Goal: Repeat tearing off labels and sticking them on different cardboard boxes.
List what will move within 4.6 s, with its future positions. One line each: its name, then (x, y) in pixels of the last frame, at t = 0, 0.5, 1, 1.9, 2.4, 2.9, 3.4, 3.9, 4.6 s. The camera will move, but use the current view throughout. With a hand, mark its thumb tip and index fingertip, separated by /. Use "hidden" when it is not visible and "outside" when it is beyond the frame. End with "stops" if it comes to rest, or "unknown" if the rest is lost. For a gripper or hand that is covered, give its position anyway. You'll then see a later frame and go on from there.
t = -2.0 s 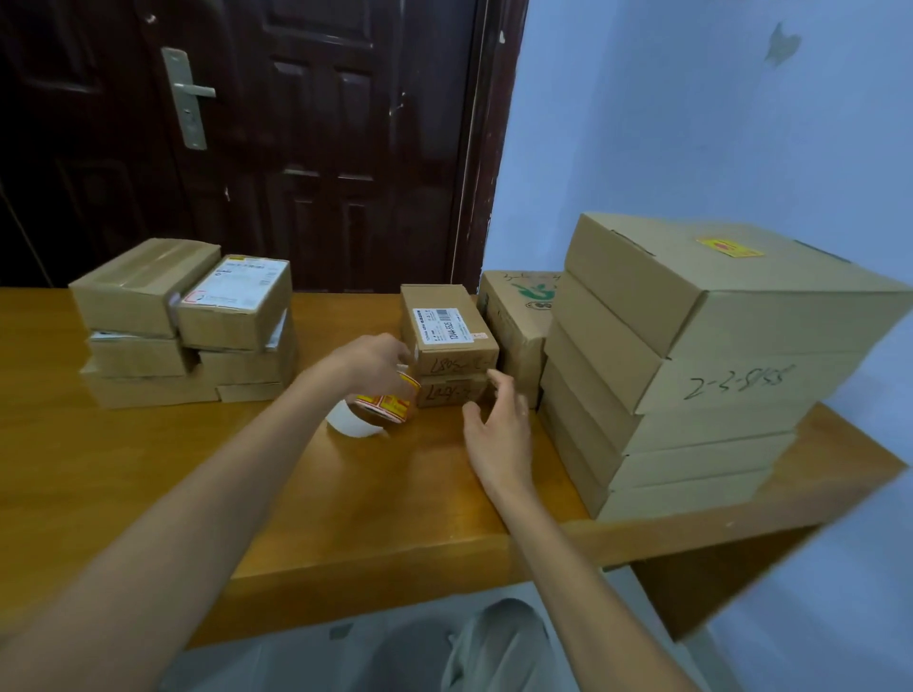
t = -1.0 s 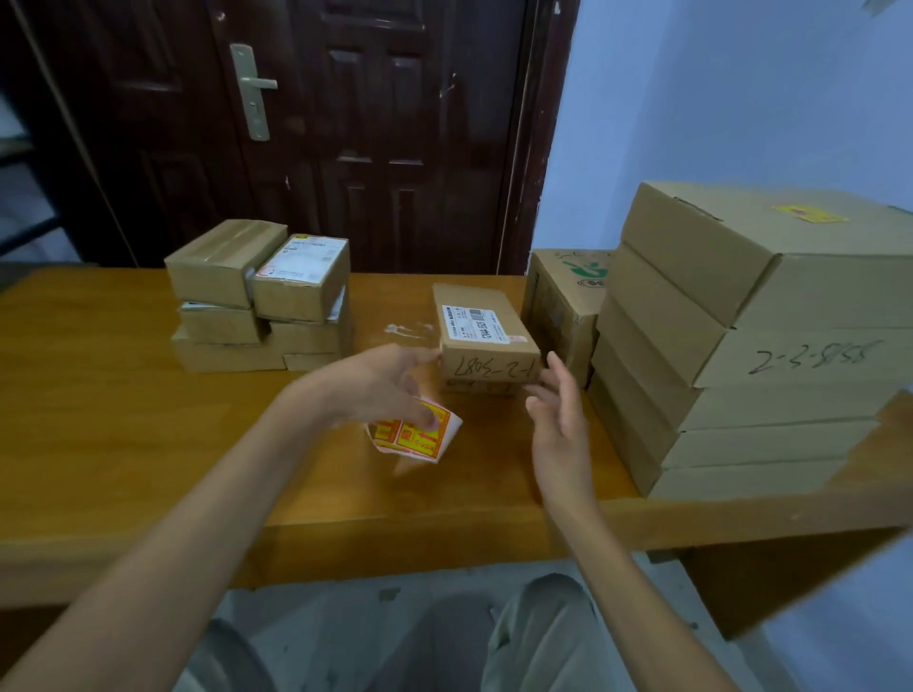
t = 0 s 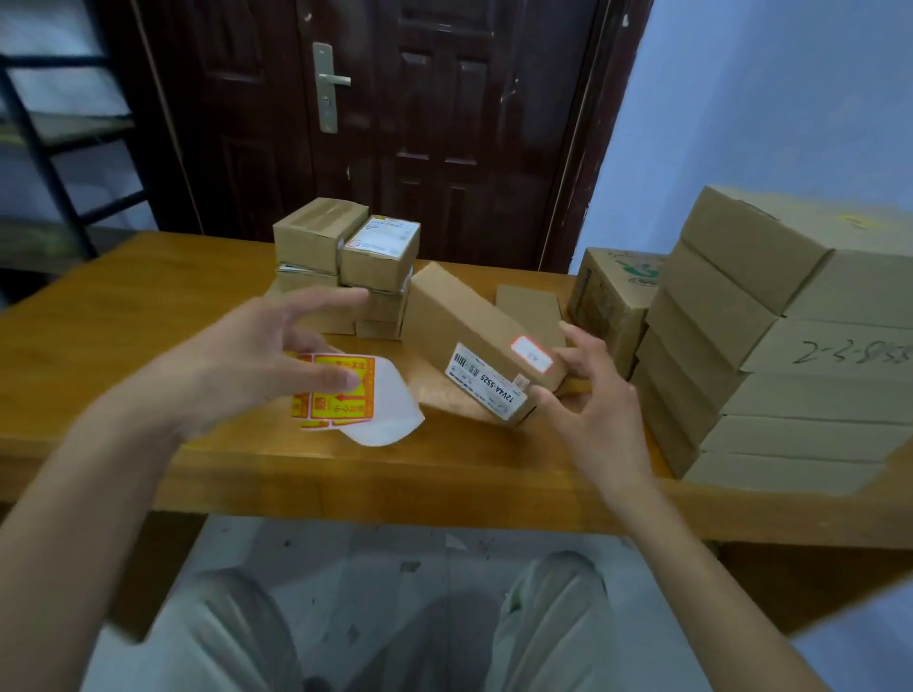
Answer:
roll of yellow and red labels: (337, 391) (279, 362) (370, 366) (387, 374) (380, 368) (397, 326) (410, 336) stops
small flat cardboard box with shipping label: (482, 342) (450, 393) (441, 389) stops
yellow and red fragile sticker: hidden hidden hidden (407, 363) (399, 365) (489, 298) (467, 367) (458, 381) (458, 381)
left hand: (368, 379)/(377, 285) (300, 345)/(282, 265) (385, 342)/(367, 324) (398, 379)/(384, 358) (392, 388)/(381, 357) (400, 339)/(393, 311) (412, 355)/(404, 332) stops
right hand: (532, 392)/(559, 327) (510, 444)/(504, 408) (421, 360)/(434, 333) (402, 373)/(410, 352) (404, 375)/(405, 365) (510, 289)/(509, 295) (478, 359)/(484, 363) (472, 383)/(472, 384) (464, 391)/(464, 382)

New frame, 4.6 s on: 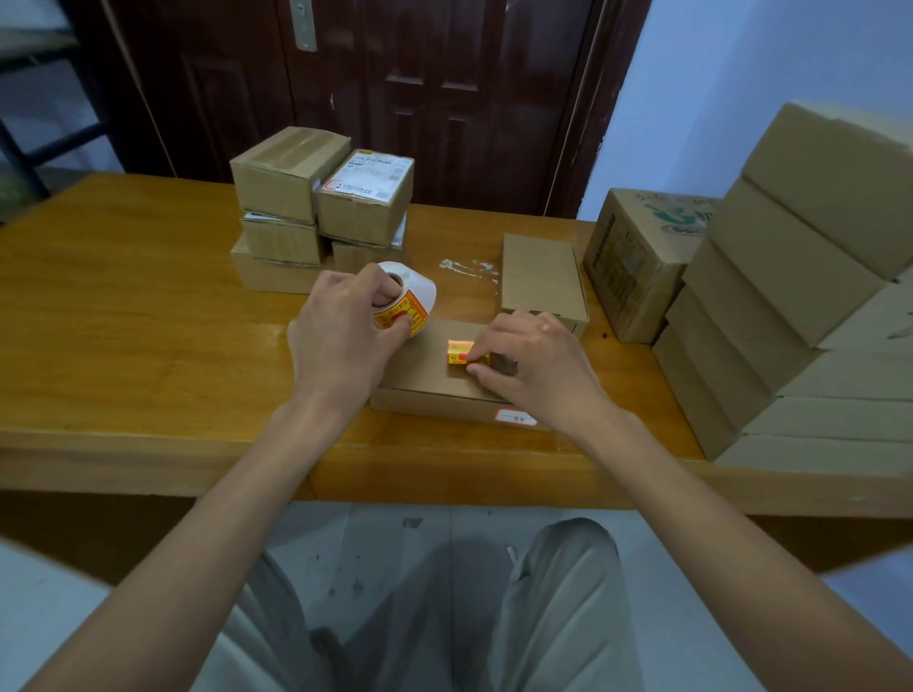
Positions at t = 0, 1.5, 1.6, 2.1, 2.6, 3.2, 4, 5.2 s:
roll of yellow and red labels: (401, 298) (388, 309) (397, 317) (448, 325) (491, 343) (492, 348) (473, 335) (449, 318)
small flat cardboard box with shipping label: (448, 371) (490, 392) (505, 409) (628, 395) (646, 389) (671, 387) (655, 396) (655, 396)
cardboard box with green logo: (642, 260) (642, 260) (642, 260) (642, 260) (642, 260) (642, 260) (642, 260) (524, 218)
yellow and red fragile sticker: (462, 352) (504, 371) (518, 389) (611, 385) (611, 369) (637, 371) hidden hidden
left hand: (407, 316)/(393, 292) (394, 320)/(380, 301) (403, 333)/(390, 309) (454, 335)/(440, 309) (498, 354)/(485, 330) (496, 356)/(486, 332) (477, 351)/(468, 327) (462, 337)/(447, 320)
right hand: (470, 365)/(469, 353) (505, 428)/(545, 351) (508, 452)/(558, 376) (567, 411)/(660, 410) (559, 413)/(583, 363) (585, 410)/(608, 358) (564, 303)/(612, 243) (514, 236)/(515, 166)

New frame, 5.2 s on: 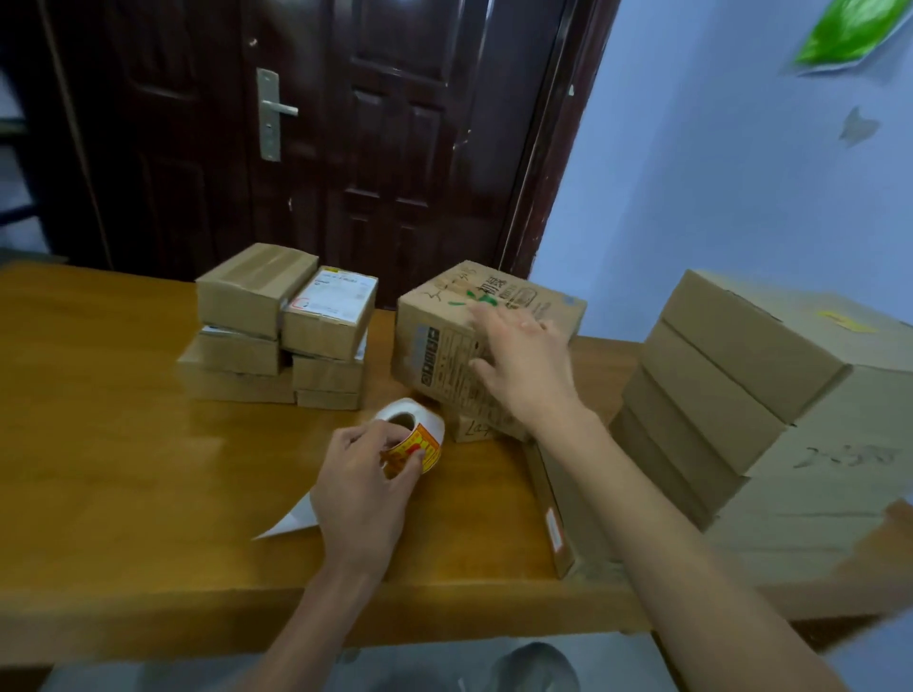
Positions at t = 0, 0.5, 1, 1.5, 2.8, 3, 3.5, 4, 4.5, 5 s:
roll of yellow and red labels: (409, 437) (406, 439) (425, 472) (318, 596) (225, 438) (373, 356) (406, 420) (407, 437) (389, 454) (392, 457)
cardboard box with green logo: (482, 345) (491, 359) (472, 363) (446, 481) (453, 510) (468, 547) stops
yellow and red fragile sticker: hidden hidden hidden hidden hidden hidden (434, 406) (421, 443) (429, 444) (433, 454)
left hand: (422, 456)/(407, 438) (419, 452)/(406, 437) (430, 473)/(400, 378) (326, 588)/(309, 443) (238, 419)/(205, 348) (381, 346)/(351, 300) (430, 454)/(404, 365) (409, 485)/(424, 398) (423, 474)/(407, 411) (426, 475)/(404, 410)
right hand: (472, 357)/(472, 297) (509, 264)/(526, 265) (512, 286)/(527, 302) (497, 369)/(515, 397) (458, 482)/(450, 448) (492, 427)/(501, 376) (415, 446)/(431, 389) (434, 432)/(441, 394) (431, 449)/(433, 421) (442, 454)/(437, 427)

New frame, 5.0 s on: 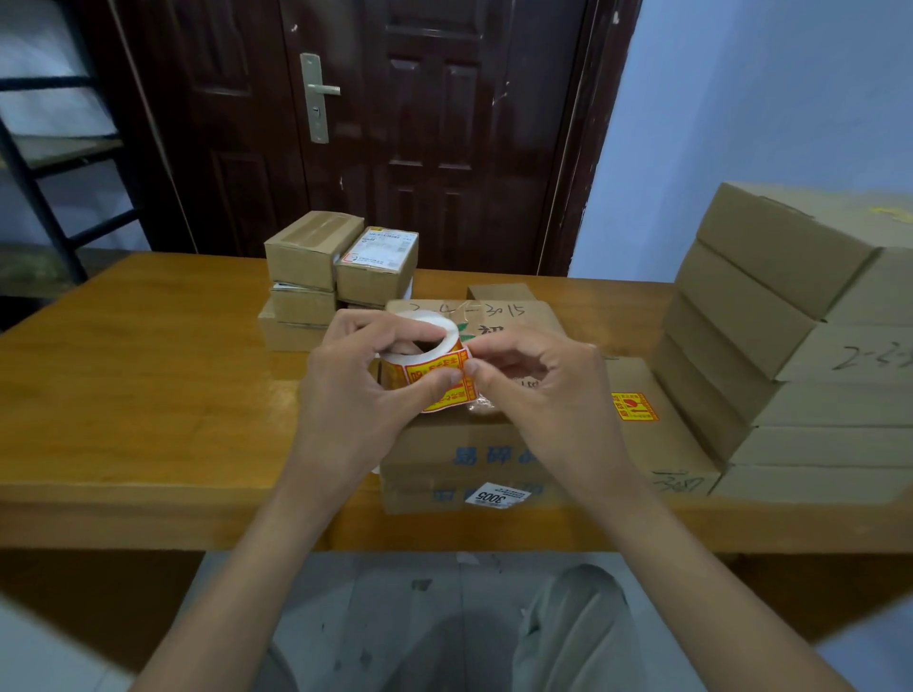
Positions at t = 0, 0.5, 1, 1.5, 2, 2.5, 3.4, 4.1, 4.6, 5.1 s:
roll of yellow and red labels: (429, 362) (416, 350) (392, 325) (394, 325) (395, 326) (397, 326) (398, 325) (378, 326) (394, 331) (405, 322)
cardboard box with green logo: (482, 414) (482, 414) (482, 414) (482, 414) (482, 414) (482, 414) (482, 414) (482, 414) (514, 406) (512, 398)
yellow and red fragile sticker: (464, 360) (506, 336) (486, 309) (471, 337) (503, 338) (519, 342) (525, 352) (534, 352) (559, 354) (565, 351)
left hand: (456, 371)/(438, 324) (442, 354)/(421, 316) (421, 329)/(398, 307) (425, 335)/(398, 313) (426, 336)/(398, 315) (430, 337)/(403, 317) (428, 336)/(399, 316) (405, 320)/(380, 308) (413, 312)/(385, 305) (420, 304)/(399, 300)
right hand: (473, 361)/(468, 340) (525, 324)/(519, 323) (499, 294)/(497, 301) (482, 333)/(480, 335) (520, 326)/(526, 337) (534, 335)/(536, 344) (524, 347)/(515, 340) (578, 338)/(574, 314) (591, 367)/(598, 335) (596, 367)/(604, 335)

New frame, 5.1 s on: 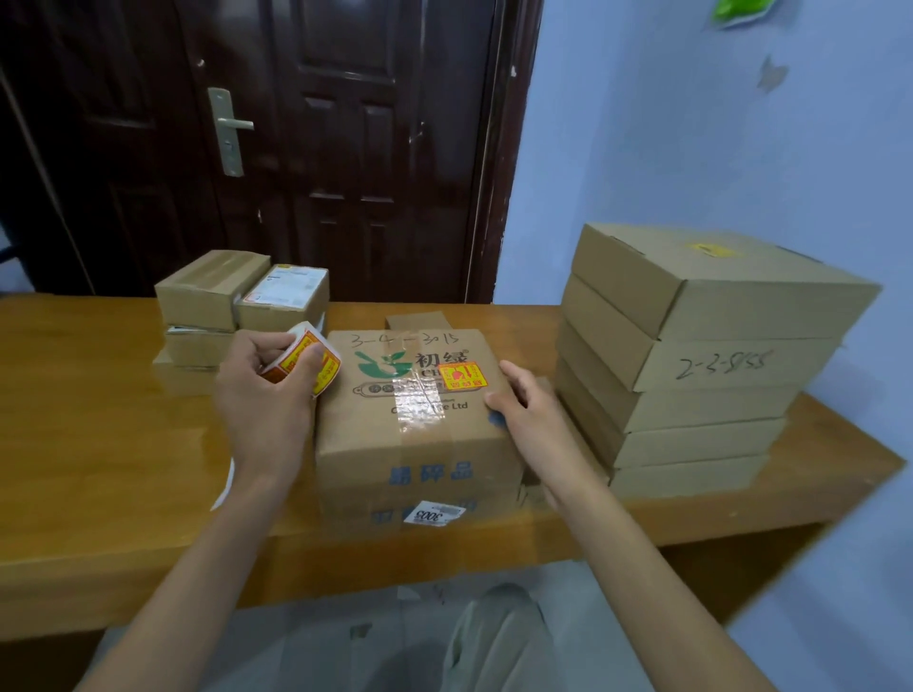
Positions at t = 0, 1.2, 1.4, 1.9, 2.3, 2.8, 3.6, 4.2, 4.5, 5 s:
roll of yellow and red labels: (302, 360) (341, 326) (341, 325) (318, 330) (268, 345) (262, 349) (277, 329) (305, 326) (300, 338) (292, 340)
small flat plain cardboard box: (418, 322) (425, 324) (434, 322) (460, 249) (418, 343) (392, 393) (401, 373) stops
cardboard box with green logo: (417, 425) (426, 468) stops
left hand: (316, 341)/(295, 339) (365, 337)/(351, 316) (367, 336)/(351, 317) (348, 331)/(326, 314) (302, 336)/(273, 317) (290, 320)/(261, 315) (303, 291)/(272, 296) (309, 328)/(297, 299) (310, 333)/(270, 299) (317, 331)/(270, 300)
right hand: (491, 390)/(499, 359) (417, 339)/(448, 357) (423, 331)/(457, 352) (461, 238)/(480, 259) (419, 312)/(431, 318) (393, 361)/(384, 341) (305, 344)/(322, 250) (308, 337)/(323, 279) (316, 342)/(336, 319) (316, 342)/(335, 322)

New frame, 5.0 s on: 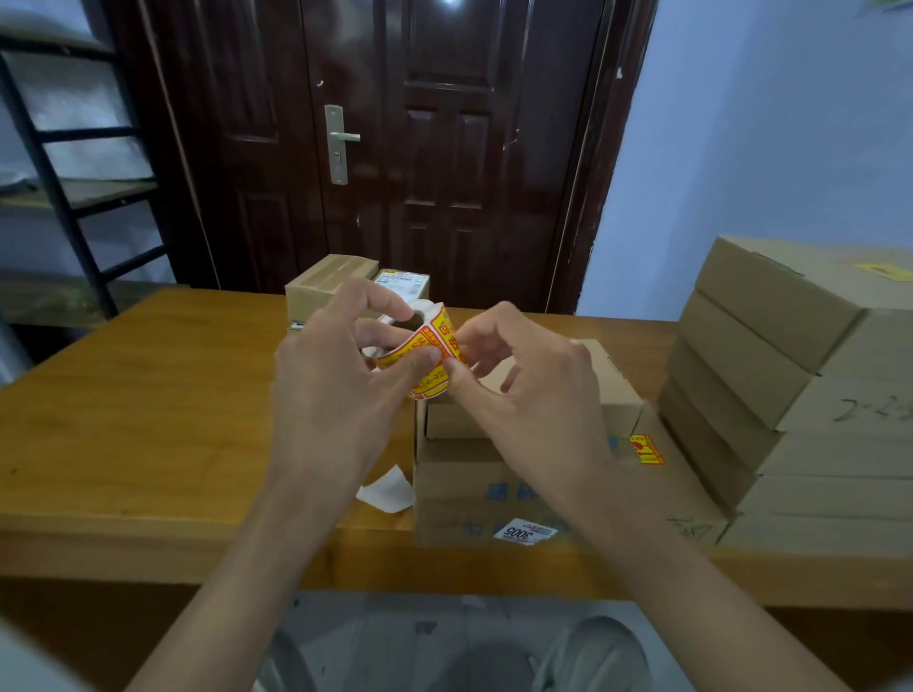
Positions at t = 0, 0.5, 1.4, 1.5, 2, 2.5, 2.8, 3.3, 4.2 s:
roll of yellow and red labels: (419, 350) (415, 346) (414, 334) (417, 334) (419, 337) (418, 340) (429, 328) (461, 311) (532, 301)
small flat plain cardboard box: (535, 391) (535, 391) (535, 391) (535, 391) (535, 391) (535, 391) (535, 391) (547, 412) (603, 435)
yellow and red fragile sticker: (447, 334) (477, 321) (511, 349) (513, 354) (518, 363) (525, 367) (526, 365) (539, 382) (566, 395)
left hand: (444, 342)/(404, 310) (445, 351)/(411, 315) (435, 338)/(408, 311) (434, 338)/(407, 310) (432, 336)/(408, 312) (430, 337)/(409, 321) (444, 323)/(422, 306) (474, 308)/(453, 293) (541, 297)/(526, 277)
right hand: (441, 352)/(457, 334) (497, 318)/(489, 324) (534, 345)/(526, 344) (538, 354)/(531, 351) (537, 367)/(523, 365) (524, 382)/(504, 342) (533, 417)/(512, 314) (584, 422)/(557, 332) (613, 494)/(611, 420)

